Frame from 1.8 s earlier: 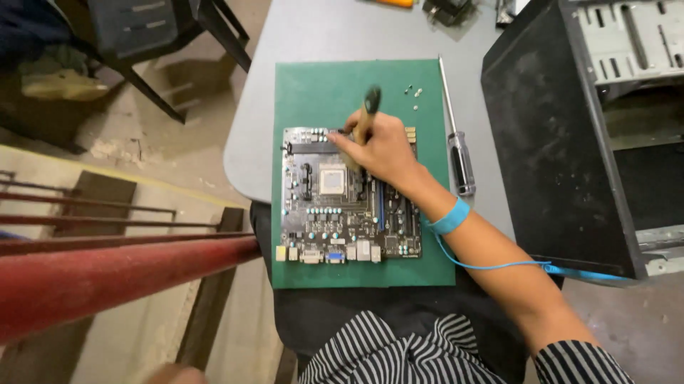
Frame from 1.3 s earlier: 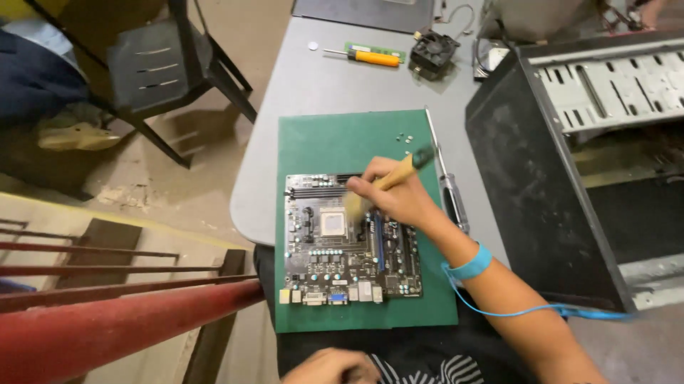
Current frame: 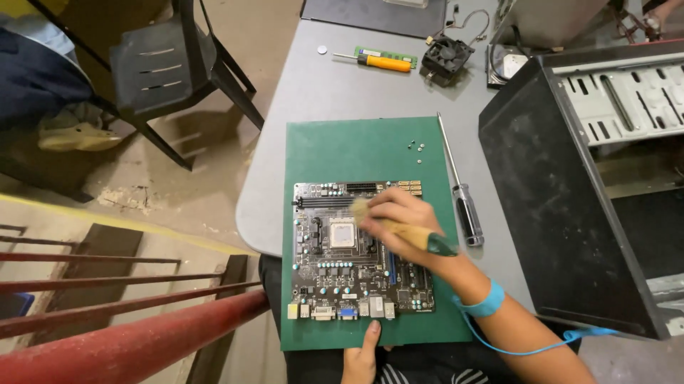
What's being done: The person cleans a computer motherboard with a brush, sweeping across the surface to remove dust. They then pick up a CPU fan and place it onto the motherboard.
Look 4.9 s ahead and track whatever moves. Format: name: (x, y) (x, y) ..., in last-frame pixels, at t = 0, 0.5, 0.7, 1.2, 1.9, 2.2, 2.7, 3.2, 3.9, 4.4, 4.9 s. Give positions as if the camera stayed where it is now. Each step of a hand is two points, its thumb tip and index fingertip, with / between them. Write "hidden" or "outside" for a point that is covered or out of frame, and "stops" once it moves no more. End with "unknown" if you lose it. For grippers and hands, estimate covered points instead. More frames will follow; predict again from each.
wooden paintbrush with green tip: (406, 231) (362, 233) (354, 231) (304, 247) (407, 215) (390, 252) (508, 218) (528, 261) (489, 239) (494, 232) (445, 208)
green work mat: (372, 228) (364, 226) (365, 226) (356, 227) (359, 223) (360, 220) (363, 220) stops
left hand: (377, 320)/(386, 349) (378, 324)/(381, 341) (380, 321)/(375, 344) (383, 321)/(371, 352) (384, 324)/(370, 356) (383, 326)/(374, 355) (386, 331)/(367, 367) (384, 335)/(375, 366) (382, 335)/(386, 326) (386, 338)/(374, 369) (384, 337)/(395, 347)
right hand: (360, 224)/(366, 220) (325, 227)/(328, 228) (320, 224)/(330, 232) (278, 251)/(308, 244) (367, 232)/(379, 228) (366, 265)/(373, 258) (509, 199)/(489, 203) (541, 257)/(509, 254) (476, 233)/(481, 217) (482, 232)/(493, 218) (425, 206)/(424, 196)

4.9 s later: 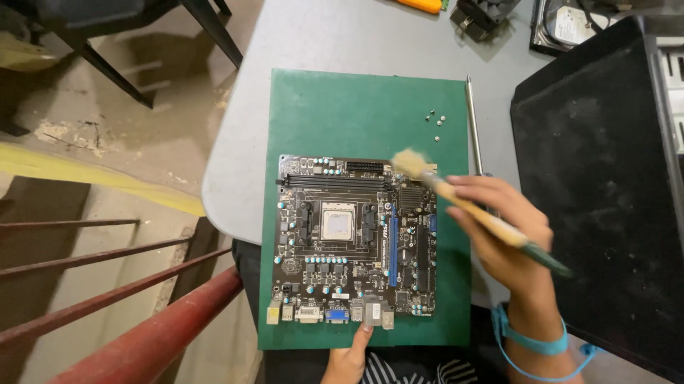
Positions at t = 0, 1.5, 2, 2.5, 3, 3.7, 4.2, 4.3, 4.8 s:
wooden paintbrush with green tip: (479, 214) (301, 156) (326, 145) (451, 157) (493, 233) (496, 319) (530, 349) (532, 356) outside
green work mat: (367, 207) (369, 203) (368, 205) (360, 205) (352, 204) (348, 198) (368, 207) stops
computer motherboard: (356, 238) (358, 232) (357, 231) (346, 229) (339, 226) (332, 220) (353, 237) stops
left hand: (367, 323)/(378, 332) (371, 318)/(354, 343) (369, 317)/(348, 347) (360, 309)/(348, 333) (367, 319)/(369, 327) (367, 320)/(367, 330) outside/(433, 378) (427, 377)/(430, 355) (422, 370)/(421, 357)
right hand: (451, 207)/(453, 195) (295, 167)/(290, 157) (316, 158)/(319, 159) (439, 159)/(436, 153) (477, 237)/(481, 234) (483, 318)/(476, 328) (533, 348)/(511, 331) (507, 359)/(505, 341) outside/(462, 360)

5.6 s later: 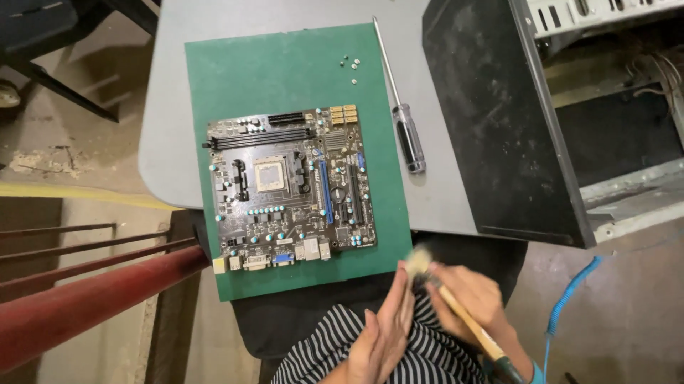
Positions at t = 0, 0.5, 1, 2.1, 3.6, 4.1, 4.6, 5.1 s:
wooden paintbrush with green tip: (462, 315) (469, 319) (466, 282) (388, 253) (380, 244) (384, 247) (401, 194) (383, 217)
green work mat: (297, 156) (297, 156) (297, 161) (303, 155) (306, 165) stops
left hand: (373, 308)/(406, 271) (365, 287)/(407, 265) (372, 286)/(381, 282) (354, 275)/(352, 288) (357, 275)/(359, 262) (361, 275)/(349, 299) (360, 273)/(344, 295) (363, 273)/(341, 303)
right hand: (428, 284)/(431, 266) (434, 294)/(437, 273) (417, 257)/(416, 252) (347, 251)/(343, 235) (339, 244)/(334, 227) (342, 254)/(344, 240) (378, 190)/(377, 168) (357, 209)/(353, 196)

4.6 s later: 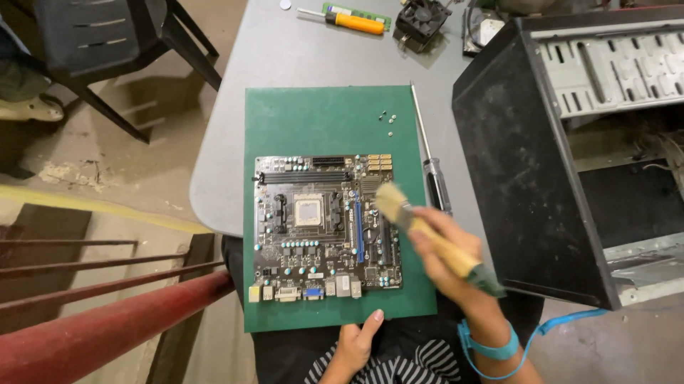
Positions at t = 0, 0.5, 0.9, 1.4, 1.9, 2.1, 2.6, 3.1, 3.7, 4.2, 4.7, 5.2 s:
wooden paintbrush with green tip: (436, 239) (420, 259) (420, 257) (419, 254) (457, 231) (429, 240) (425, 213) (448, 195) (459, 218) (441, 251) (438, 264) (450, 305)
green work mat: (335, 203) (335, 205) (336, 204) (334, 204) (335, 205) (334, 205) (335, 202) (336, 199) (338, 196) (335, 197) (322, 193) (326, 189)
computer motherboard: (326, 225) (326, 224) (327, 226) (326, 225) (326, 225) (326, 225) (327, 225) (329, 222) (333, 220) (327, 222) (308, 221) (313, 218)
left hand: (380, 312)/(364, 333) (381, 312)/(358, 341) (382, 313)/(364, 340) (382, 313)/(362, 338) (382, 314)/(357, 338) (383, 314)/(357, 340) (383, 315)/(362, 342) (386, 315)/(361, 343) (360, 309)/(351, 329) (342, 303)/(338, 291) (324, 303)/(333, 303) (328, 300)/(333, 290)
right hand: (415, 233)/(414, 213) (396, 250)/(392, 237) (397, 251)/(391, 237) (396, 250)/(391, 235) (435, 220)/(436, 200) (405, 233)/(402, 217) (403, 203)/(399, 199) (422, 180)/(415, 167) (422, 220)/(434, 205) (418, 238)/(427, 232) (420, 250)/(425, 243) (430, 286)/(434, 282)

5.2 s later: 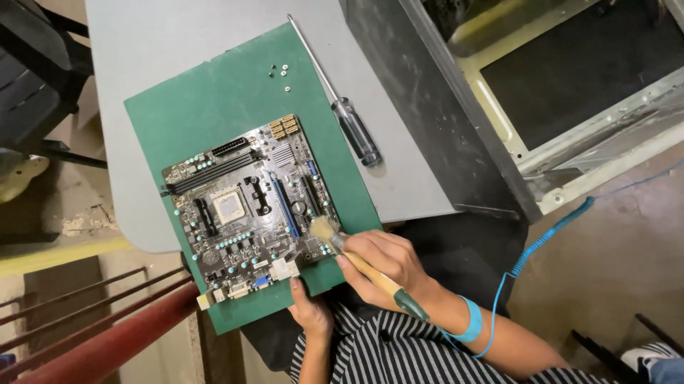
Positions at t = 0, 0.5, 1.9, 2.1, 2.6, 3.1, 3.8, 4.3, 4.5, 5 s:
wooden paintbrush with green tip: (366, 269) (311, 204) (286, 209) (274, 217) (283, 226) (292, 225) (284, 179) (276, 127) (261, 130) (202, 134)
green work mat: (254, 174) (257, 176) (267, 179) (268, 179) (271, 180) (271, 179) (270, 180) (272, 180) (276, 179) (279, 179)
computer motherboard: (252, 208) (262, 205) (270, 204) (271, 204) (272, 204) (272, 203) (272, 203) (273, 202) (277, 201) (279, 204)
left hand: (293, 281)/(299, 268) (302, 279)/(309, 275) (313, 277)/(324, 291) (313, 277)/(325, 290) (316, 277)/(324, 295) (315, 273)/(322, 291) (316, 272)/(320, 293) (317, 271)/(322, 291) (319, 270)/(329, 283) (319, 273)/(323, 263)
right hand: (340, 256)/(344, 250) (283, 199)/(278, 186) (257, 204)/(253, 193) (246, 213)/(246, 204) (252, 224)/(265, 218) (266, 221)/(271, 217) (258, 173)/(262, 165) (242, 126)/(241, 112) (236, 145)/(232, 136) (179, 150)/(172, 138)

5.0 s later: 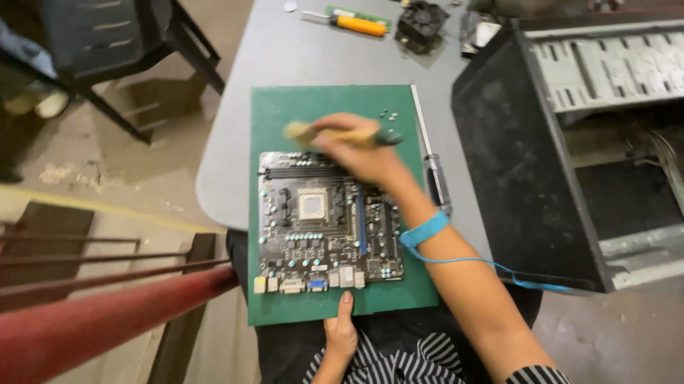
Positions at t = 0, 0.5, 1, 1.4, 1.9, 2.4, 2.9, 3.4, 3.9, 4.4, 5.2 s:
wooden paintbrush with green tip: (342, 135) (418, 135) (431, 180) (426, 210) (369, 299) (313, 267) (309, 283) (342, 277) (367, 266) (381, 264) (445, 359)
left hand: (347, 296)/(349, 289) (346, 294)/(341, 321) (346, 289)/(338, 319) (352, 294)/(362, 304) (364, 303)/(362, 282) (290, 309)/(250, 288) (285, 306)/(262, 291) (285, 307)/(261, 292) (283, 304)/(258, 290) (284, 304)/(254, 292) (284, 304)/(252, 294)
right hand: (320, 140)/(314, 129) (394, 134)/(391, 132) (413, 173)/(411, 164) (408, 197)/(407, 185) (327, 286)/(331, 278) (278, 267)/(289, 269) (281, 283)/(289, 282) (317, 273)/(326, 271) (343, 276)/(337, 265) (362, 281)/(357, 277) (415, 347)/(405, 323)

